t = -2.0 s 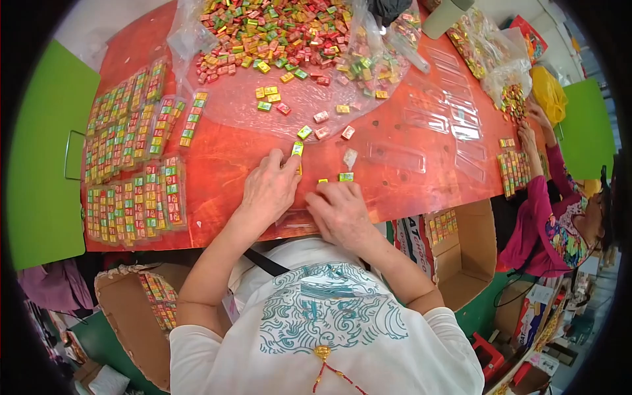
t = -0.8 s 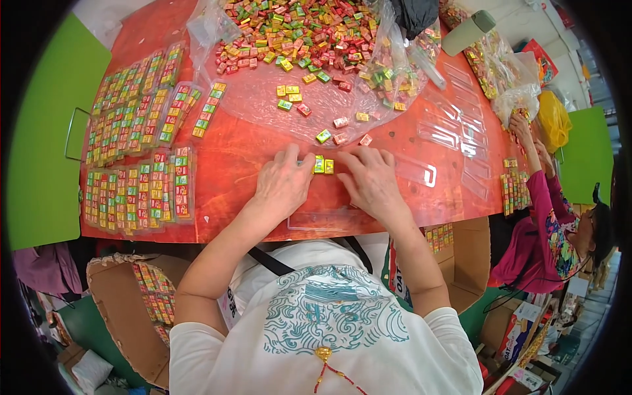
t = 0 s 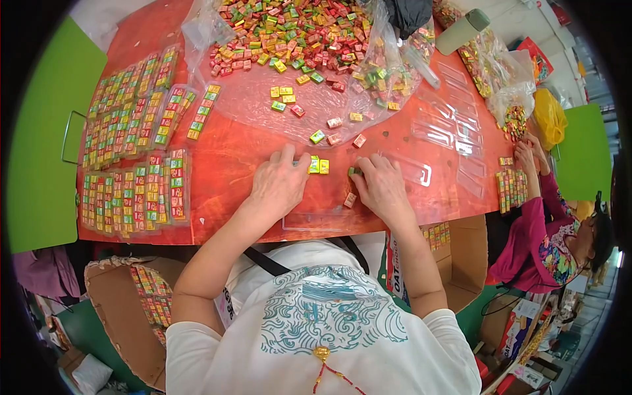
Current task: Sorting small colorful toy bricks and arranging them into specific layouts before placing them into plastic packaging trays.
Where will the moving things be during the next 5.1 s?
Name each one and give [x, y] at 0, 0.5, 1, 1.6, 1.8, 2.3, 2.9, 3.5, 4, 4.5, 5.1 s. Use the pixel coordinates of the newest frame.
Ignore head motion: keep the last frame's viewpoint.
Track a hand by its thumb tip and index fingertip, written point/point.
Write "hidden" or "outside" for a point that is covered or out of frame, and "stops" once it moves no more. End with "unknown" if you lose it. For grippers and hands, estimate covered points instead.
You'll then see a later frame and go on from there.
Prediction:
clear plastic tray: [315, 221] [315, 221] [315, 221] [315, 221] [315, 221] [315, 221] [320, 224] [312, 201] [308, 197] stops
row of yellow, green and red bricks: [319, 166] [323, 165] [321, 164] [320, 167] [321, 172] [321, 221] [322, 224] [312, 201] [308, 197] [313, 195] [313, 195]
green toy brick: [317, 136] [317, 136] [317, 136] [317, 136] [317, 136] [317, 136] [317, 136] [317, 136] [317, 136] [317, 136] [282, 184]
red toy brick: [359, 140] [359, 140] [359, 140] [359, 140] [359, 140] [359, 140] [359, 140] [359, 140] [359, 140] [355, 146] [344, 195]
left hand: [304, 171]/[302, 161] [306, 171]/[302, 163] [303, 174]/[302, 156] [302, 173]/[307, 156] [302, 175]/[308, 160] [304, 232]/[318, 209] [316, 241]/[325, 202] [281, 201]/[280, 165] [292, 213]/[285, 170] [296, 145]/[305, 128] [280, 192]/[282, 179]
right hand: [355, 176]/[357, 167] [352, 184]/[355, 168] [339, 171]/[340, 149] [333, 173]/[329, 154] [335, 177]/[332, 160] [336, 233]/[333, 209] [338, 230]/[336, 216] [339, 216]/[335, 200] [335, 201]/[332, 188] [357, 151]/[361, 140] [349, 203]/[346, 185]

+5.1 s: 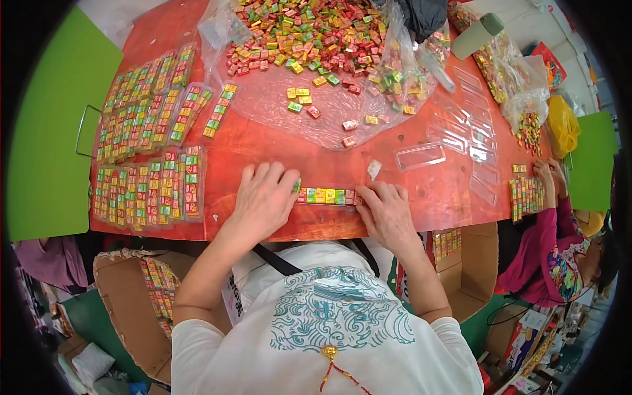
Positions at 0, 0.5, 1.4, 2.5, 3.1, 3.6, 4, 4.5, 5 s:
clear plastic tray: [324, 197] [321, 196] [322, 194] [280, 153] [219, 110] [216, 109] stops
row of yellow, green and red bricks: [326, 197] [323, 196] [324, 194] [285, 149] [226, 99] [220, 103] [215, 105] stops
green toy brick: [296, 185] [294, 196] hidden hidden hidden hidden hidden hidden [201, 127]
red toy brick: [357, 198] [357, 197] [367, 190] stops
left hand: [294, 193]/[296, 180] [293, 209]/[294, 186] [298, 211]/[291, 178] [273, 173]/[273, 144] [223, 123]/[216, 100] [236, 104]/[239, 78] [295, 86]/[287, 63] [344, 127]/[348, 105] [285, 144]/[286, 118]
right hand: [362, 206]/[360, 188] [360, 203]/[358, 186] [370, 198]/[371, 179] [384, 213]/[388, 194] [381, 210]/[382, 192] [383, 205]/[386, 189] [385, 203]/[389, 187] [381, 202]/[383, 187] [359, 180]/[357, 159]

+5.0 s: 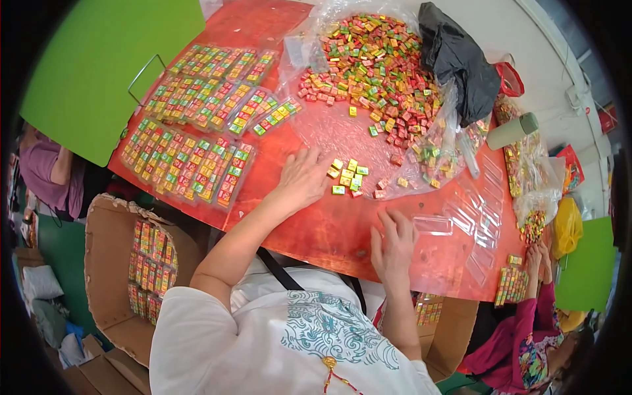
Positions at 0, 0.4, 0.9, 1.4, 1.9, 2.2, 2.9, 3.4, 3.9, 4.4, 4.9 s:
clear plastic tray: [433, 226] [433, 226] [433, 226] [433, 226] [433, 226] [433, 226] [433, 226] [433, 226] [433, 226] [424, 224] [313, 184]
row of yellow and green bricks: [346, 178] [346, 178] [333, 196] [328, 204] [331, 205] [332, 204] [335, 200] [331, 204] stops
green toy brick: hidden [352, 201] hidden hidden hidden hidden hidden [360, 220] stops
left hand: [325, 176]/[334, 154] [323, 194]/[331, 176] [315, 210]/[323, 192] [321, 220]/[314, 208] [322, 222]/[317, 204] [322, 221]/[316, 204] [322, 221]/[317, 202] [311, 234]/[305, 205] [303, 233]/[300, 209] [305, 231]/[302, 209] [311, 233]/[308, 209]
right hand: [376, 229]/[382, 211] [353, 211]/[356, 191] [343, 207]/[343, 194] [337, 206]/[341, 200] [346, 202]/[347, 194] [357, 195]/[359, 187] [352, 192]/[347, 178] [382, 227]/[384, 211] [393, 251]/[398, 237] [419, 231]/[418, 226] [307, 203]/[298, 191]

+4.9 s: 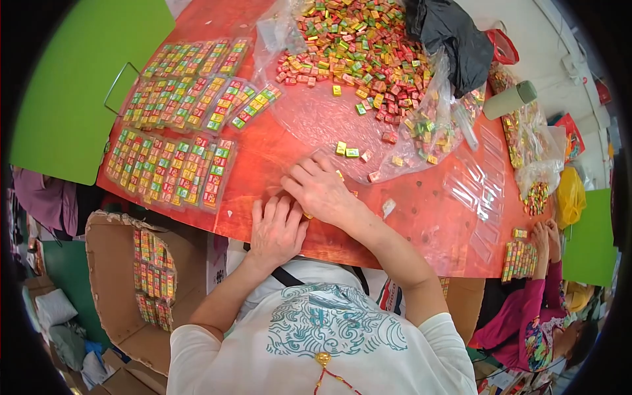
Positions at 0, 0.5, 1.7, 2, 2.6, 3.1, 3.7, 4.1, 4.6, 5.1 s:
clear plastic tray: [301, 173] [296, 170] [296, 170] [296, 170] [296, 170] [297, 168] [295, 166] [301, 163] [260, 109] [255, 104]
row of yellow and green bricks: [323, 192] [323, 192] [323, 189] [324, 187] [317, 181] [300, 167] [293, 167] [304, 160] [270, 96] [254, 106]
red toy brick: [353, 196] [353, 196] [341, 174] [340, 173] [329, 162] [320, 154] [318, 153] [322, 150] [297, 116] [273, 85]
left hand: [306, 223]/[300, 199] [312, 225]/[300, 193] [312, 215]/[305, 194] [314, 212]/[307, 192] [301, 203]/[298, 184] [291, 187]/[283, 159] [290, 176]/[272, 141] [298, 183]/[307, 155] [270, 113]/[270, 94] [351, 162]/[359, 136]
right hand: [298, 193]/[287, 182] [353, 206]/[354, 188] [342, 175]/[340, 162] [344, 180]/[338, 164] [338, 179]/[334, 167] [327, 161]/[322, 145] [336, 158]/[330, 147] [360, 193]/[356, 177] [365, 191]/[362, 179] [384, 170]/[386, 159]

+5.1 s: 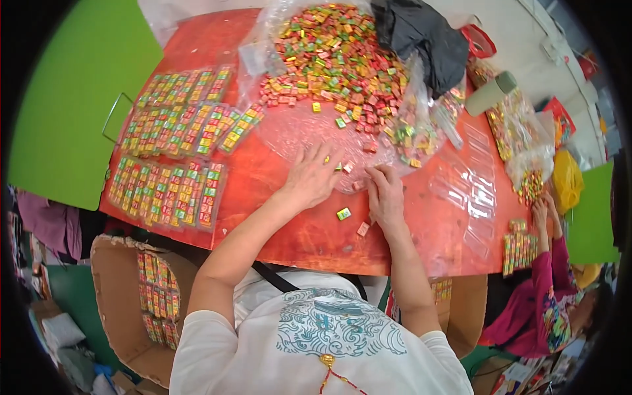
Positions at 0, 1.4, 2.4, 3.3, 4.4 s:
green toy brick: [344, 213] [343, 215] hidden [332, 196] [332, 195]
pink toy brick: [357, 185] [337, 202] [331, 190] hidden hidden
pink toy brick: [349, 167] [349, 167] [324, 191] hidden hidden
green toy brick: [339, 166] [311, 186] stops
yellow toy brick: [327, 159] [300, 190] hidden hidden hidden
left hand: [336, 175]/[341, 150] [295, 203]/[296, 184] [318, 202]/[324, 178] [325, 204]/[333, 183] [321, 204]/[328, 188]
right hand: [369, 180]/[369, 169] [353, 221]/[358, 203] [340, 197]/[345, 191] [343, 195]/[343, 186] [380, 211]/[386, 195]

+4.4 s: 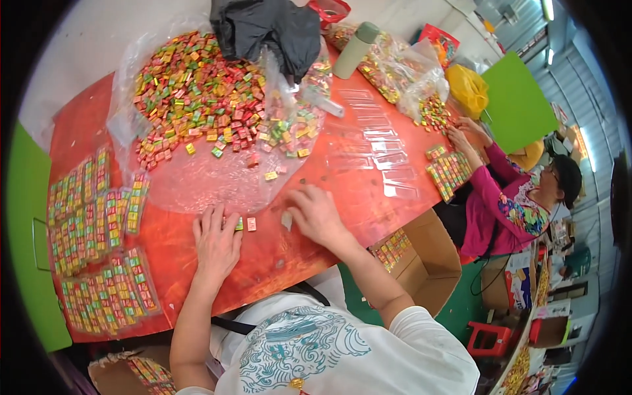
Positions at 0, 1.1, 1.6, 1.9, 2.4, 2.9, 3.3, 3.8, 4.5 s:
clear plastic tray: [349, 161] [258, 276] [258, 274] [258, 274] [258, 274] [258, 274] [255, 274] [249, 267] [206, 263]
red toy brick: [251, 224] [251, 224] [252, 222] hidden hidden hidden hidden [268, 266] hidden
green toy brick: [239, 224] [239, 224] [239, 223] [240, 222] [237, 223] [266, 269] [269, 270] [259, 266] [213, 259]
pink toy brick: hidden [232, 222] [233, 221] [234, 221] [232, 222] [261, 269] [263, 271] [252, 266] hidden
pink toy brick: hidden [225, 221] [225, 221] [227, 220] [225, 222] [254, 271] [255, 274] [244, 266] hidden
green toy brick: [219, 223] [219, 223] [219, 220] [221, 220] [230, 239] [240, 259] [249, 275] hidden hidden
red toy brick: [253, 159] [253, 159] [253, 159] [253, 159] [253, 159] [253, 159] [253, 159] [253, 159] [240, 195]
left hand: [237, 234]/[235, 216] [208, 243]/[198, 220] [210, 232]/[206, 221] [216, 234]/[214, 212] [215, 233]/[215, 219] [244, 283]/[243, 265] [256, 290]/[241, 258] [255, 290]/[233, 253] [233, 274]/[222, 247]
right hand: [292, 211]/[291, 194] [270, 283]/[261, 276] [265, 228]/[257, 212] [251, 225]/[243, 210] [247, 225]/[239, 211] [279, 271]/[267, 256] [285, 272]/[275, 258] [282, 272]/[270, 257] [252, 177]/[247, 163]

